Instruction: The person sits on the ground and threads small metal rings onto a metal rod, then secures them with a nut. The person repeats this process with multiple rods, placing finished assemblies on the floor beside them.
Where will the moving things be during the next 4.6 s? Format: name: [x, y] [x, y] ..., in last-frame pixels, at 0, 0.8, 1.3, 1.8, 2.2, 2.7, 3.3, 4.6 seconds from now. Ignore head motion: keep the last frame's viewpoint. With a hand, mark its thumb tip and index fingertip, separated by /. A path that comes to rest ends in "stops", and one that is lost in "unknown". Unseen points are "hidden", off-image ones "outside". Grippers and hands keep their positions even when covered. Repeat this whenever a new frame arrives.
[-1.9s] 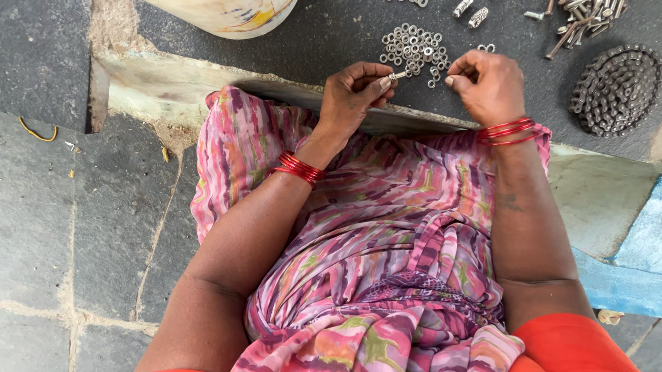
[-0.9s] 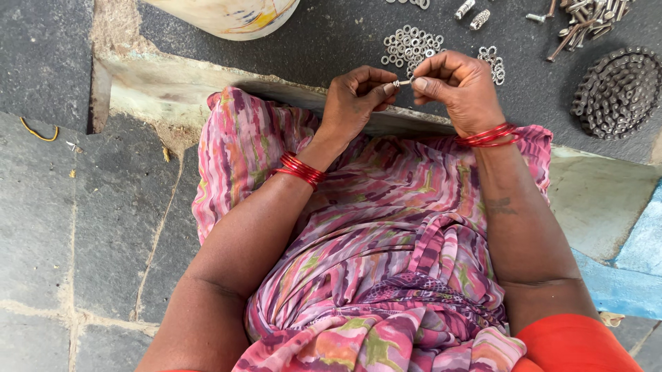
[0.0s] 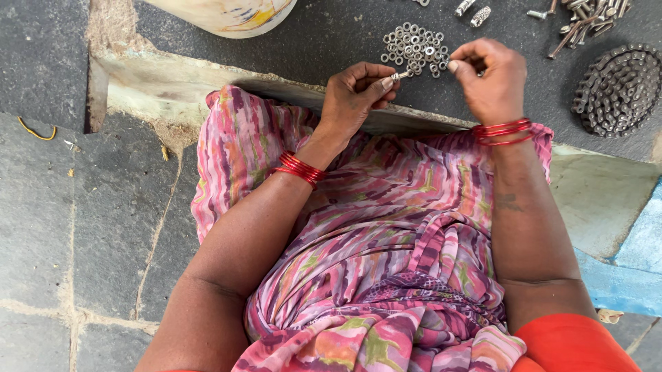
right hand: [454, 62]/[454, 57] [431, 69]/[435, 68] [411, 76]/[413, 70] [456, 62]/[456, 63] [438, 75]/[445, 73] [436, 82]/[440, 75] [411, 78]/[418, 76] [404, 88]/[405, 75]

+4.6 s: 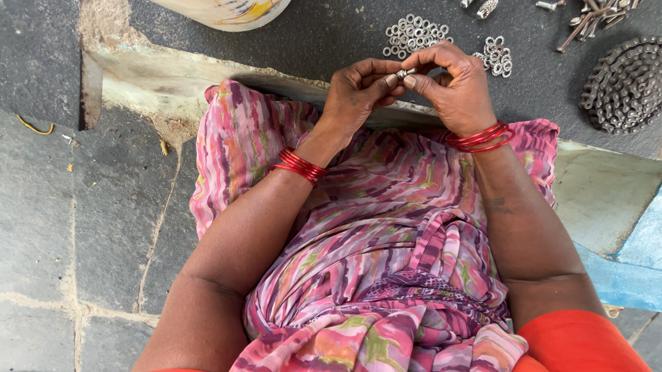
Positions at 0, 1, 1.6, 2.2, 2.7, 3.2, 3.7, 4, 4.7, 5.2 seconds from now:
right hand: [406, 82]/[407, 68] [451, 65]/[459, 64] [426, 61]/[428, 61] [410, 74]/[413, 59] [491, 37]/[490, 31] [520, 7]/[523, 3] [504, 24]/[505, 16] [495, 32]/[493, 18] [411, 74]/[413, 65] [406, 73]/[418, 71]

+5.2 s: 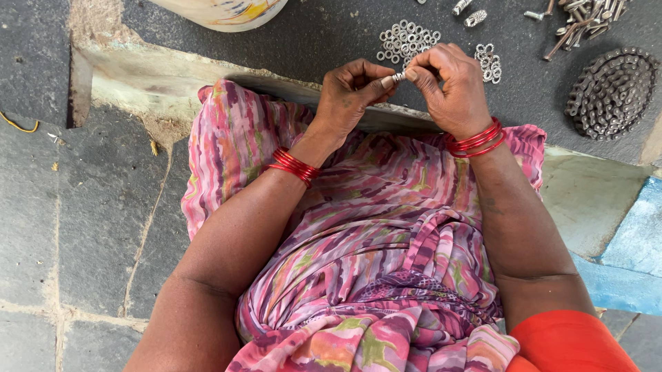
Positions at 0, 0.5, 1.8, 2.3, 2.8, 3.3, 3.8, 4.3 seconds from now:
metal bolt with washers: [399, 76] [401, 77] [401, 77] [432, 57] [484, 27] stops
left hand: [388, 81]/[389, 76] [388, 83]/[389, 75] [389, 79]/[390, 75] [389, 83]/[392, 60] [389, 80]/[394, 68] [366, 58]/[396, 46] [352, 49]/[412, 37] [355, 51]/[419, 46]
right hand: [402, 72]/[415, 70] [408, 64]/[412, 74] [411, 67]/[415, 72] [446, 57]/[447, 52] [502, 31]/[502, 28] [567, 22]/[569, 19] [387, 91]/[382, 99] [389, 99]/[385, 96]

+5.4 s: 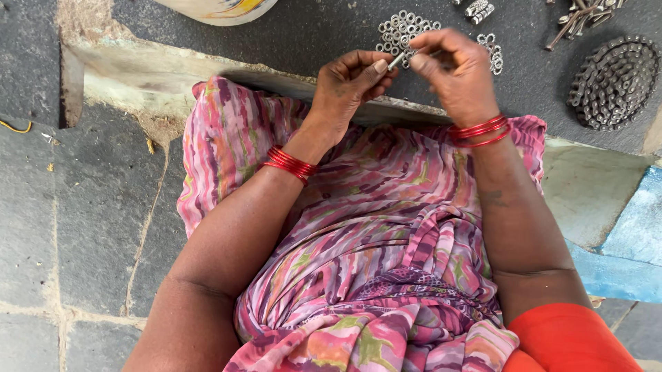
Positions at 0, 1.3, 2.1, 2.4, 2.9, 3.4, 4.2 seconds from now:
small metal washer: hidden [405, 62] [403, 64] [403, 61] [403, 65] [426, 45] hidden
left hand: [382, 64]/[388, 59] [384, 69]/[386, 65] [386, 72]/[390, 66] [387, 73]/[391, 67] [386, 73]/[390, 66] [377, 62]/[379, 47] [379, 65]/[383, 57]
right hand: [414, 63]/[416, 51] [409, 63]/[410, 60] [404, 73]/[416, 63] [408, 71]/[416, 64] [404, 71]/[410, 57] [430, 54]/[431, 40] [406, 70]/[411, 63]

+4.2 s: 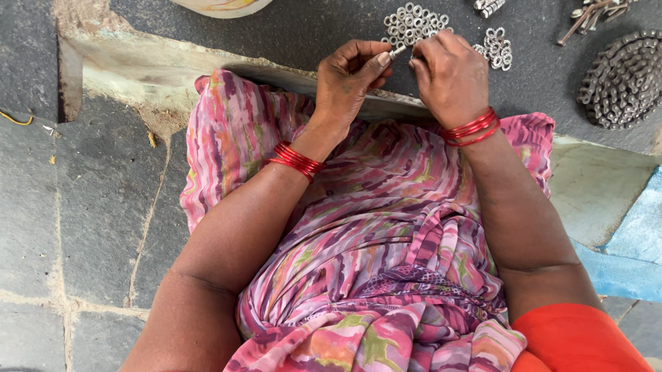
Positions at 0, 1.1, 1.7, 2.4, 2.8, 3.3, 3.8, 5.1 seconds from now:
left hand: [384, 57]/[388, 49] [389, 64]/[392, 59] [385, 60]/[388, 54] [388, 63]/[393, 57] [391, 66]/[395, 60] [382, 57]/[385, 43] [383, 59]/[388, 47] [390, 64]/[394, 55]
right hand: [411, 62]/[418, 55] [418, 55]/[418, 48] [430, 65]/[427, 55] [421, 52]/[432, 53] [405, 66]/[416, 57] [408, 79]/[409, 66] [398, 88]/[407, 76] [409, 73]/[411, 57]

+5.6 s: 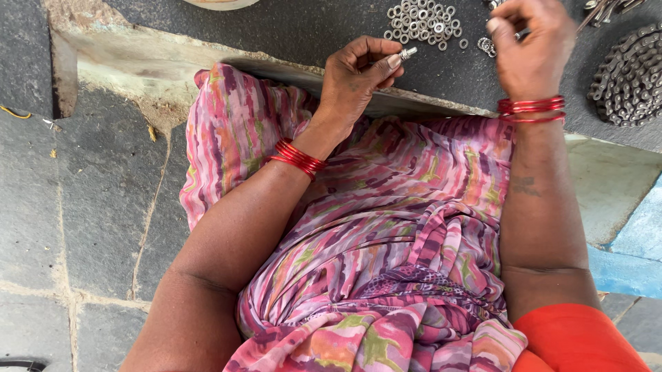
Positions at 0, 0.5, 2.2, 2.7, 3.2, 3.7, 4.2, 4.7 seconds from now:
right hand: [501, 29]/[500, 20] [448, 48]/[456, 49] [517, 2]/outside [422, 59]/[421, 46] [420, 61]/[419, 51] [421, 60]/[422, 51] [426, 50]/[432, 58] [427, 54]/[432, 54]

